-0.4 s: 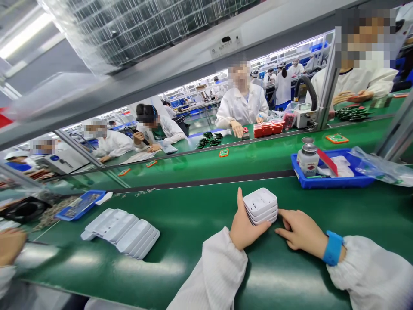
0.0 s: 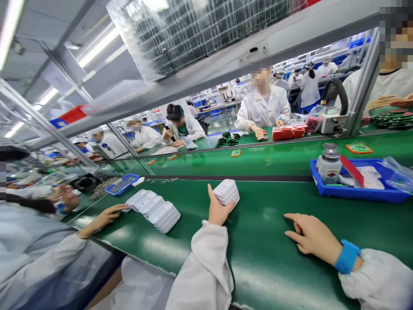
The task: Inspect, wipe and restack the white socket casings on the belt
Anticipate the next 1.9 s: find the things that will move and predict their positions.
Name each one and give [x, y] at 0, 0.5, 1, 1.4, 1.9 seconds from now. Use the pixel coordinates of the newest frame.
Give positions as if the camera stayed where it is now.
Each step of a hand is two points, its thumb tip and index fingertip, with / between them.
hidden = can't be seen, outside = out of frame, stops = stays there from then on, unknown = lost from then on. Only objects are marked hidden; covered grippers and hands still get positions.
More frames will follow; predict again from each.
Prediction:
stack of white socket casings: [226, 193] [180, 216] [160, 212] [147, 206] [137, 207]
left hand: [234, 200]/[208, 184] [189, 220]/[159, 218] [172, 214]/[139, 221] [151, 210]/[132, 217] [145, 213]/[135, 218]

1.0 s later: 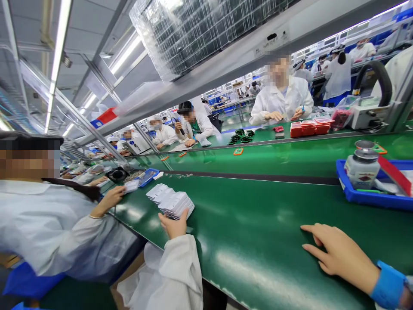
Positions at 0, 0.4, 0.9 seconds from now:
stack of white socket casings: [176, 205] [165, 198] [157, 199]
left hand: [187, 208]/[159, 211] [168, 202]/[153, 207] [164, 205]/[156, 209]

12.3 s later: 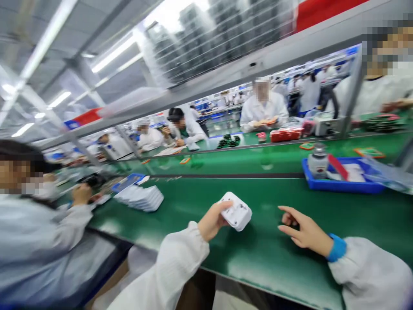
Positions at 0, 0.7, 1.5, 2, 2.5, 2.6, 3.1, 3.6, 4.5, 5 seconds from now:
stack of white socket casings: hidden [277, 200] [281, 205] [282, 205] [280, 208] stops
right hand: [281, 223]/[278, 209] [284, 220]/[290, 186] [290, 230]/[294, 185] [287, 231]/[289, 188] [286, 229]/[277, 201] [285, 228]/[277, 204] [283, 222]/[276, 208] [283, 221]/[275, 208] stops

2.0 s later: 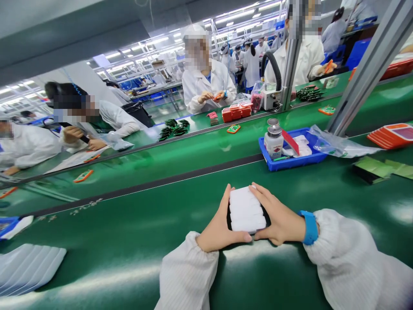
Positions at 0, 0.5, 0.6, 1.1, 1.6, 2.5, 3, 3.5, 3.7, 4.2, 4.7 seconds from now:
stack of white socket casings: [247, 210] [246, 215] [245, 215] [244, 218] [244, 220] [245, 219] [244, 220] [244, 219] [244, 219] [243, 218] [237, 206]
left hand: [250, 236]/[228, 186] [229, 195]/[237, 194] [229, 196]/[237, 194] [229, 195]/[238, 198] [229, 195]/[238, 199] [235, 209]/[237, 200] [228, 199]/[236, 201] [228, 206]/[237, 200] [228, 208]/[237, 200] [230, 212]/[235, 207] [235, 221]/[232, 197]
right hand: [257, 236]/[252, 186] [256, 237]/[241, 209] [255, 237]/[242, 213] [252, 242]/[241, 220] [253, 243]/[241, 221] [255, 239]/[243, 221] [253, 240]/[241, 221] [253, 238]/[242, 219] [253, 238]/[241, 218] [252, 237]/[241, 216] [255, 213]/[252, 185]

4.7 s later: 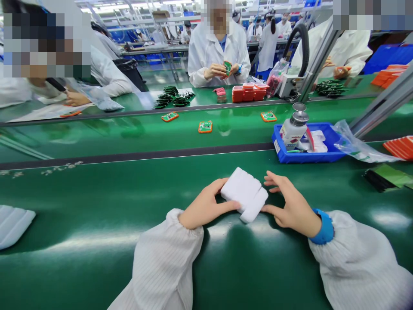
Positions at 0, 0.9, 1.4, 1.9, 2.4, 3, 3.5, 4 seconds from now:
stack of white socket casings: [245, 194] [258, 199] [261, 203] stops
left hand: [242, 209]/[240, 183] [254, 218]/[240, 177] [258, 224]/[246, 183] [247, 204]/[244, 185] [263, 225]/[246, 185] [258, 219]/[246, 184] stops
right hand: [263, 204]/[265, 173] [267, 217]/[260, 177] [275, 221]/[262, 184] [272, 226]/[257, 193] [271, 226]/[258, 187] [267, 222]/[257, 187] stops

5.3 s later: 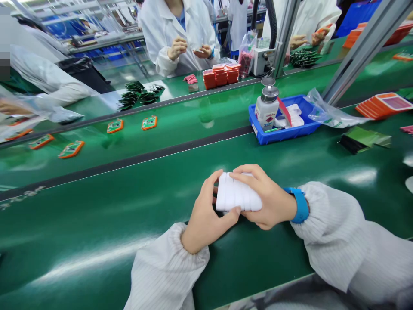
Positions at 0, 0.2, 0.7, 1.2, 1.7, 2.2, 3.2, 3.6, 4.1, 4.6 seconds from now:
left hand: [238, 206]/[223, 172] [238, 206]/[223, 172] [237, 206]/[223, 173] [238, 206]/[223, 172] [234, 197]/[221, 173] [241, 202]/[222, 172] [216, 185]/[218, 177] [214, 185]/[218, 175] [233, 203]/[218, 169] [240, 218]/[215, 170]

